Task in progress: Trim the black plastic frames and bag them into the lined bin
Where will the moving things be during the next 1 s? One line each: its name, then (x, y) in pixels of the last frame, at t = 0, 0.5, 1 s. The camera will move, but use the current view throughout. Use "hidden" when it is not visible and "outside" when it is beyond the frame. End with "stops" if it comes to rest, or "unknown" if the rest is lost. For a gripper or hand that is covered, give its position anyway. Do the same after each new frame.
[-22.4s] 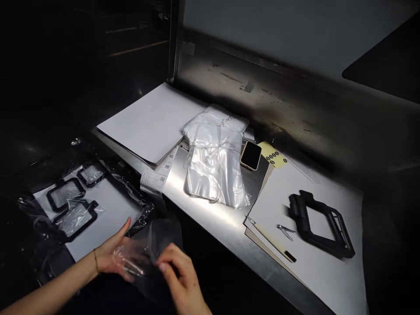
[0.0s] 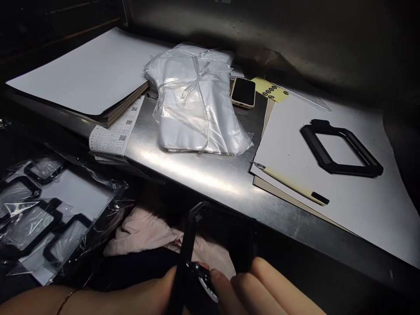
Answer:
large black plastic frame: (213, 258) (207, 240) (201, 224)

